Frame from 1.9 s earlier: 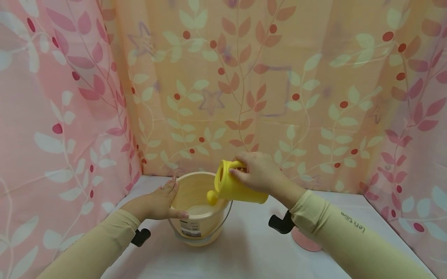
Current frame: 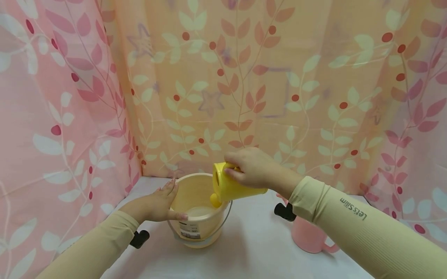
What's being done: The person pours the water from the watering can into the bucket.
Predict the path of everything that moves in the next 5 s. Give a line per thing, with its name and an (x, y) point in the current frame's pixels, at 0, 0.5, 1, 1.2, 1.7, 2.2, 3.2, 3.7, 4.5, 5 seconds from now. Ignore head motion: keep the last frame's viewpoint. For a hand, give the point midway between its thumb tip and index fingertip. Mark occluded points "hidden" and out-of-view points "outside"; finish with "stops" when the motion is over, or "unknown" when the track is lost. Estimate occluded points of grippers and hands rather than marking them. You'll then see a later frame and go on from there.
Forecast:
yellow watering can: (237, 187) (235, 187) (231, 187) (231, 187) (228, 187) (228, 186) (229, 187) (228, 187) (227, 187) (238, 186)
right hand: (229, 172) (225, 172) (221, 173) (219, 173) (216, 173) (216, 173) (218, 174) (218, 174) (220, 173) (230, 172)

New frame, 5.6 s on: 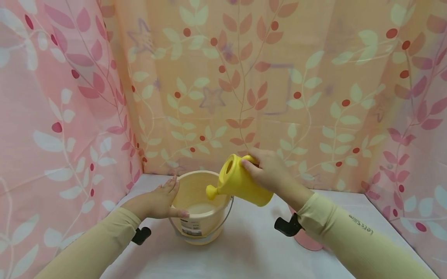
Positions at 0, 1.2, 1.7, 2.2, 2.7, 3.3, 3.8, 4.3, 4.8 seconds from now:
yellow watering can: (247, 181) (255, 193) (269, 192) (273, 202) (270, 213) (260, 216) (264, 217) stops
right hand: (245, 165) (273, 179) (293, 184) (296, 201) (289, 212) (271, 223) (275, 223) (277, 228) (285, 218)

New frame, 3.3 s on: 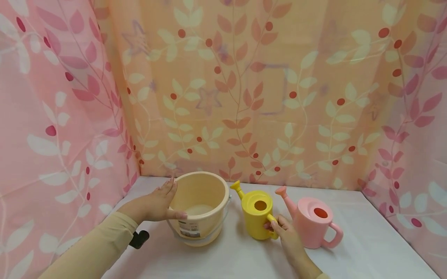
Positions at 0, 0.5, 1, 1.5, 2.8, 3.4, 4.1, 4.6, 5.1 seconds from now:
right hand: (269, 223) (273, 223) (275, 227) (283, 217) (338, 221) (334, 230) (332, 229) (335, 228) (339, 228)

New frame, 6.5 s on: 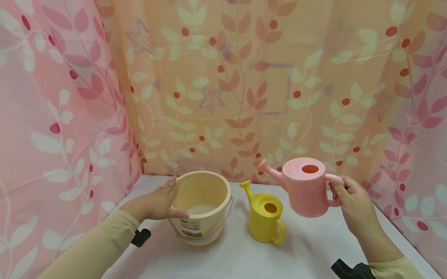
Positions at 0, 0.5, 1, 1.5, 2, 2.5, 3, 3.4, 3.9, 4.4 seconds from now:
pink watering can: (307, 188) (286, 183) (267, 180) (257, 180) (254, 180) stops
right hand: (328, 184) (305, 175) (281, 170) (263, 167) (257, 166) (255, 165) stops

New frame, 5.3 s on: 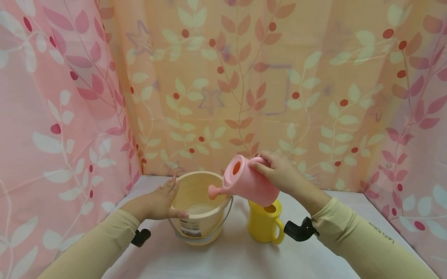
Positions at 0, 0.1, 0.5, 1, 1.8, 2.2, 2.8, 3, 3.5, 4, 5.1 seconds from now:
right hand: (251, 167) (251, 167) (251, 167) (251, 168) (249, 169) (249, 170) (248, 169) (247, 169) (247, 170) (245, 169) (238, 166)

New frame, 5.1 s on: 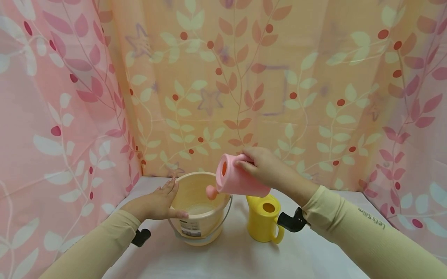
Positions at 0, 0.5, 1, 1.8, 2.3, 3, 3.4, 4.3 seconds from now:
pink watering can: (242, 177) (241, 176) (240, 176) (236, 178) (232, 177) (228, 178) stops
right hand: (236, 166) (234, 166) (234, 166) (227, 167) (222, 167) stops

